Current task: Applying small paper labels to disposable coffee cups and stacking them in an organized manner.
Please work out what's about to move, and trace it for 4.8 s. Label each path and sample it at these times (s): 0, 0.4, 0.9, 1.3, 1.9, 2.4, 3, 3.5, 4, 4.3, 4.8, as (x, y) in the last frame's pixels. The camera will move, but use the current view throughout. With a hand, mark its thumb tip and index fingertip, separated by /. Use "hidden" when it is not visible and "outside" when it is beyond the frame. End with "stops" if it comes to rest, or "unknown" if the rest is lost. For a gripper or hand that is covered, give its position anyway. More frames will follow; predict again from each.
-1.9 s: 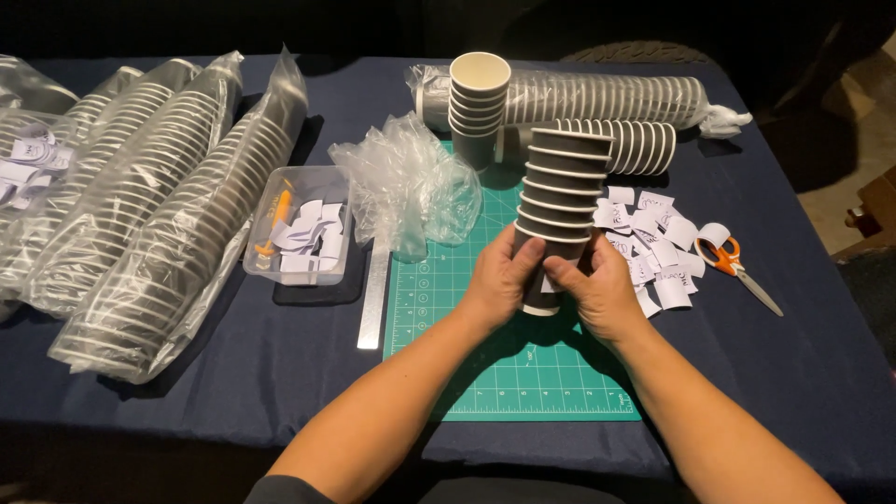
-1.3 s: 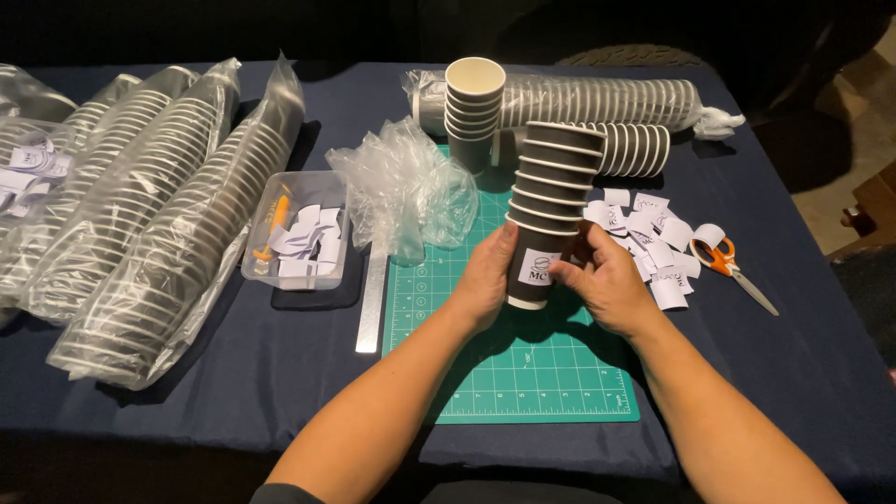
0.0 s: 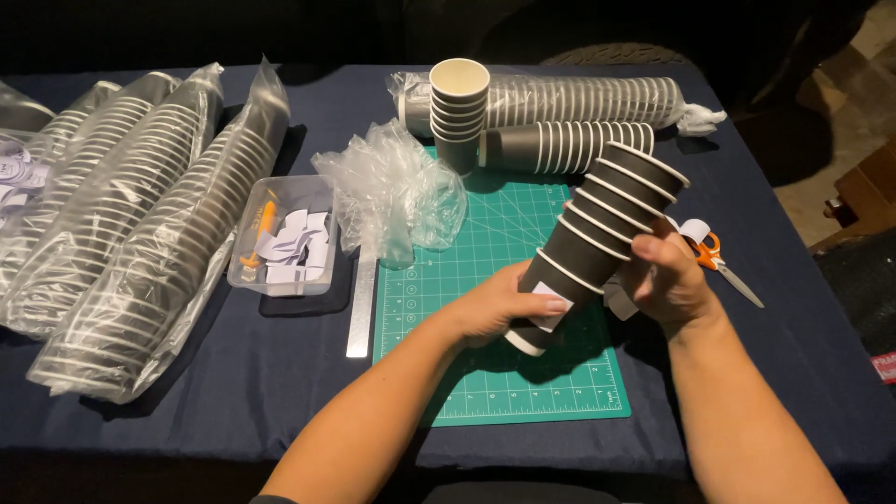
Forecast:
stack of black paper cups: (595, 245) (599, 238) (563, 217) (606, 204) (613, 204) (598, 208) (478, 147) (431, 106) stops
shorter stack of black paper cups: (458, 115) (458, 115) (458, 115) (461, 107) (437, 108) (421, 192) (397, 210) (415, 199) (443, 207) stops
small white printed label: hidden hidden hidden hidden hidden hidden hidden hidden (586, 209) (592, 201) (533, 265)
left hand: (571, 308)/(566, 288) (569, 310)/(561, 282) (559, 287)/(529, 212) (488, 131)/(418, 67) (457, 98)/(414, 87) (386, 152)/(440, 165) (412, 187)/(369, 177) (450, 216)/(374, 166) (470, 236)/(401, 166) (442, 237)/(398, 187) (513, 257)/(510, 263)
right hand: (622, 245)/(605, 180) (605, 230)/(607, 194) (546, 256)/(557, 219) (574, 227)/(627, 188) (574, 225)/(628, 194) (564, 236)/(620, 197) (455, 179)/(506, 131) (446, 150)/(488, 105) (579, 233)/(581, 206) (586, 196)/(587, 195) (545, 256)/(553, 242)

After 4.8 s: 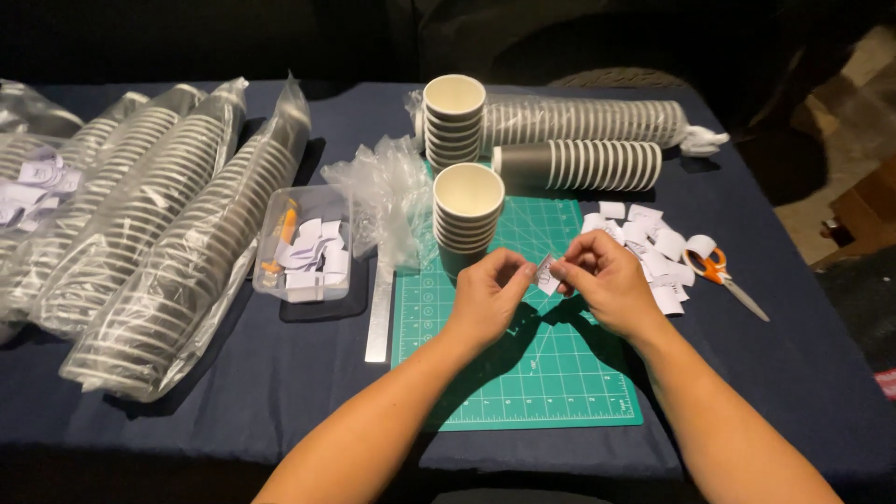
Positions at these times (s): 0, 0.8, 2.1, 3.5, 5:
right hand: (559, 267)/(567, 254) (551, 280)/(557, 268) (541, 283)/(539, 275) stops

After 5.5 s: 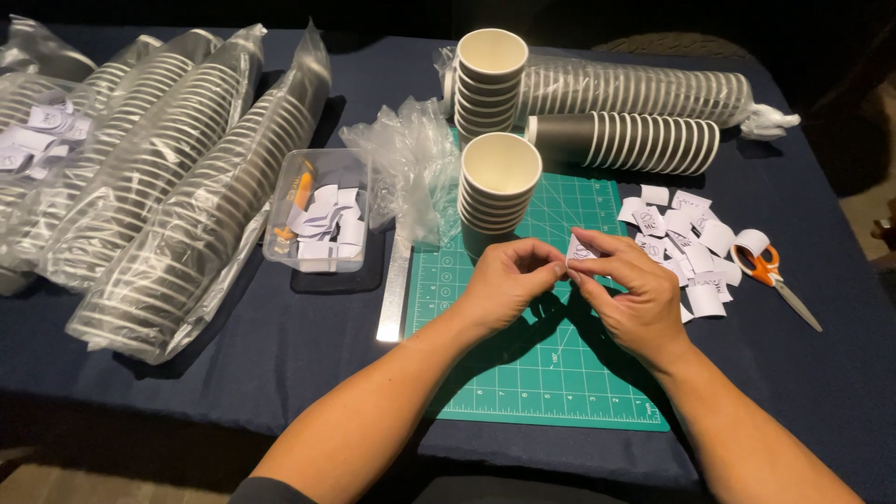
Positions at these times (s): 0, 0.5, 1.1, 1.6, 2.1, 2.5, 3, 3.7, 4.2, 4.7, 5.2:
shorter stack of black paper cups: (497, 192) (497, 192) (497, 192) (497, 192) (497, 192) (497, 192) (495, 192) (529, 196) (547, 210) (550, 216) (554, 218)
single black paper cup: hidden hidden hidden hidden hidden hidden (494, 239) (528, 236) (550, 250) (552, 257) (554, 258)
small white printed label: (581, 249) (575, 259) (609, 223) (603, 222) (553, 263) (558, 268) (605, 205) (629, 216) (575, 252) (568, 259) (567, 259)
left hand: (563, 270)/(566, 262) (569, 270)/(568, 274) (309, 201)/(314, 195) (345, 199)/(341, 212) (558, 262)/(556, 262) (555, 270)/(559, 269) (530, 248)/(448, 188) (514, 194)/(544, 207) (553, 209)/(555, 235) (554, 219)/(541, 239) (554, 221)/(543, 242)
right hand: (568, 271)/(568, 263) (588, 263)/(581, 268) (633, 225)/(635, 228) (629, 222)/(625, 224) (558, 285)/(561, 281) (565, 266)/(567, 259) (614, 231)/(622, 213) (644, 226)/(647, 219) (588, 246)/(592, 249) (580, 252)/(587, 258) (580, 251)/(585, 256)

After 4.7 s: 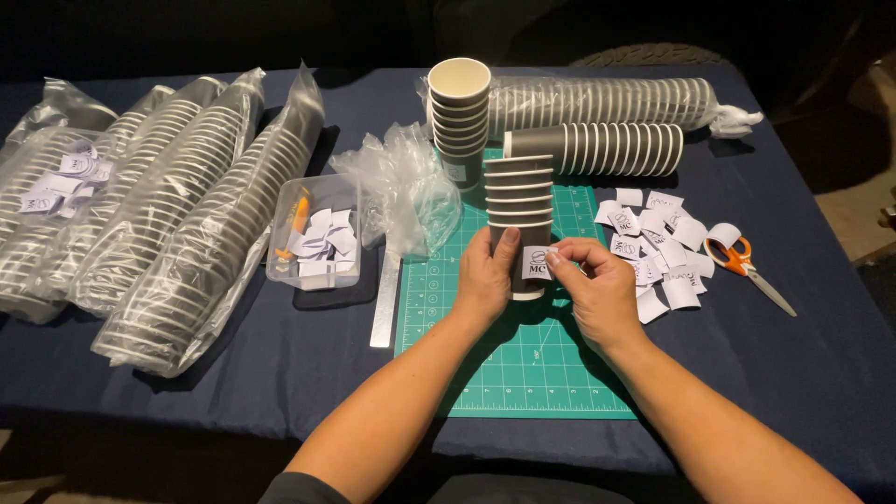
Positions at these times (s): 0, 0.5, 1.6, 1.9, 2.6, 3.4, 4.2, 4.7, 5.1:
shorter stack of black paper cups: (519, 224) (523, 226) (532, 229) (542, 231) (537, 231) (581, 256) (541, 326) (523, 248) (497, 204)
single black paper cup: (524, 262) (525, 263) (528, 272) (535, 276) (534, 273) (559, 292) (478, 215) (515, 194) (502, 173)
small white printed label: (538, 263) (538, 263) (534, 270) (546, 271) (536, 266) (570, 296) (481, 214) hidden hidden
left hand: (519, 227)/(515, 247) (520, 228)/(516, 249) (522, 226)/(539, 237) (539, 236)/(543, 244) (572, 266)/(549, 238) (586, 309)/(568, 287) (459, 200)/(493, 204) (552, 251)/(503, 195) (525, 229)/(462, 155)
right hand: (548, 256)/(555, 261) (548, 255)/(554, 260) (528, 275)/(560, 212) (525, 280)/(552, 225) (546, 258)/(556, 221) (577, 249)/(573, 217) (526, 332)/(509, 299) (579, 240)/(578, 224) (592, 272)/(600, 254)

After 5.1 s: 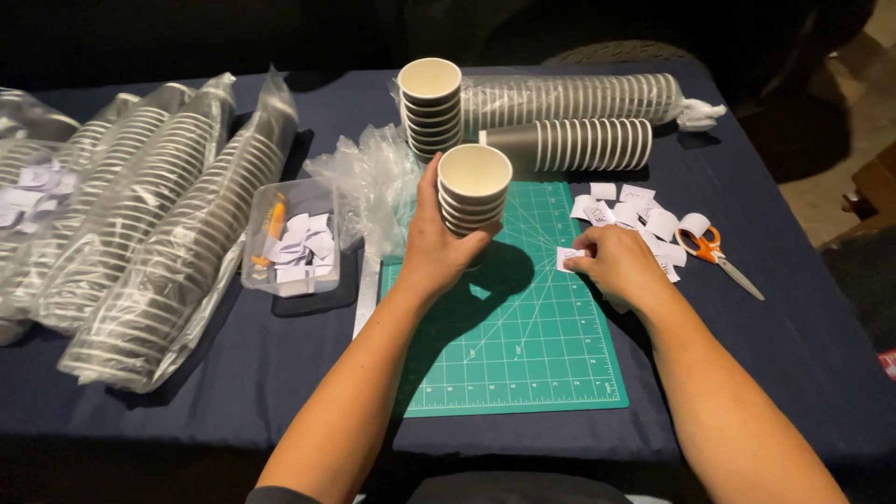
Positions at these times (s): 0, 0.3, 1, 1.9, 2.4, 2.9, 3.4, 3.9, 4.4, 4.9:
small white printed label: (570, 259) (556, 250) (517, 265) (520, 252) stops
left hand: (500, 227)/(435, 155) (465, 222)/(417, 179) (503, 266)/(509, 272) (514, 269)/(515, 262) stops
right hand: (570, 267)/(577, 248) (561, 247)/(562, 236) (509, 287)/(512, 276) (518, 273)/(516, 262) stops

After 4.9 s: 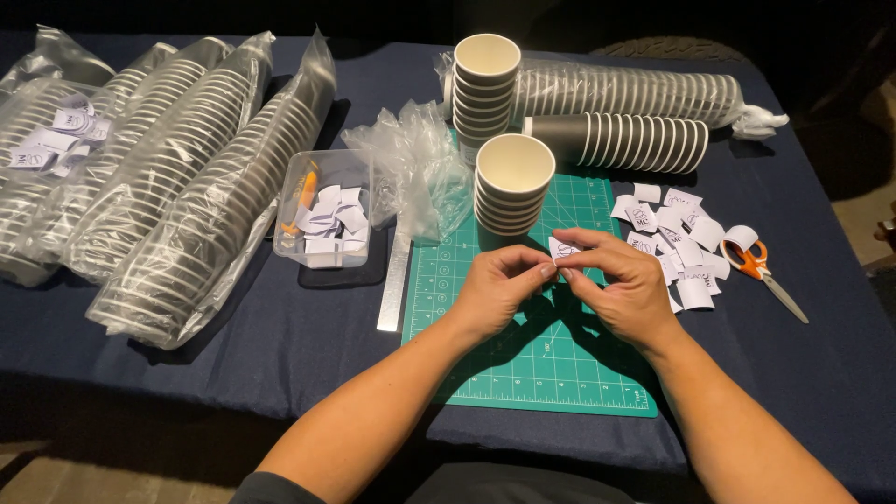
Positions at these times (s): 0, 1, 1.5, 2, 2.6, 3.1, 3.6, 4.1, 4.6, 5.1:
shorter stack of black paper cups: (511, 193) (511, 193) (511, 193) (511, 193) (511, 193) (511, 193) (545, 193) (572, 211) (561, 207) (552, 197)
single black paper cup: (514, 167) (514, 167) (514, 167) (514, 167) (514, 167) (514, 167) (551, 118) (597, 143) (570, 135) (560, 131)
small white printed label: (563, 251) (568, 257) (611, 215) (585, 229) (544, 276) (615, 197) (662, 160) (665, 166) (658, 166) (614, 210)
left hand: (553, 268)/(554, 263) (549, 274)/(551, 269) (341, 184)/(332, 188) (430, 214)/(427, 221) (539, 277)/(537, 282) (519, 251)/(457, 180) (540, 190)/(562, 202) (533, 204)/(545, 221) (561, 207)/(561, 215) (552, 205)/(548, 208)
right hand: (562, 270)/(557, 262) (586, 248)/(579, 255) (633, 219)/(631, 221) (602, 231)/(601, 233) (557, 273)/(556, 254) (622, 222)/(631, 207) (618, 228)/(668, 180) (582, 240)/(664, 189) (579, 247)/(661, 192) (620, 231)/(630, 215)

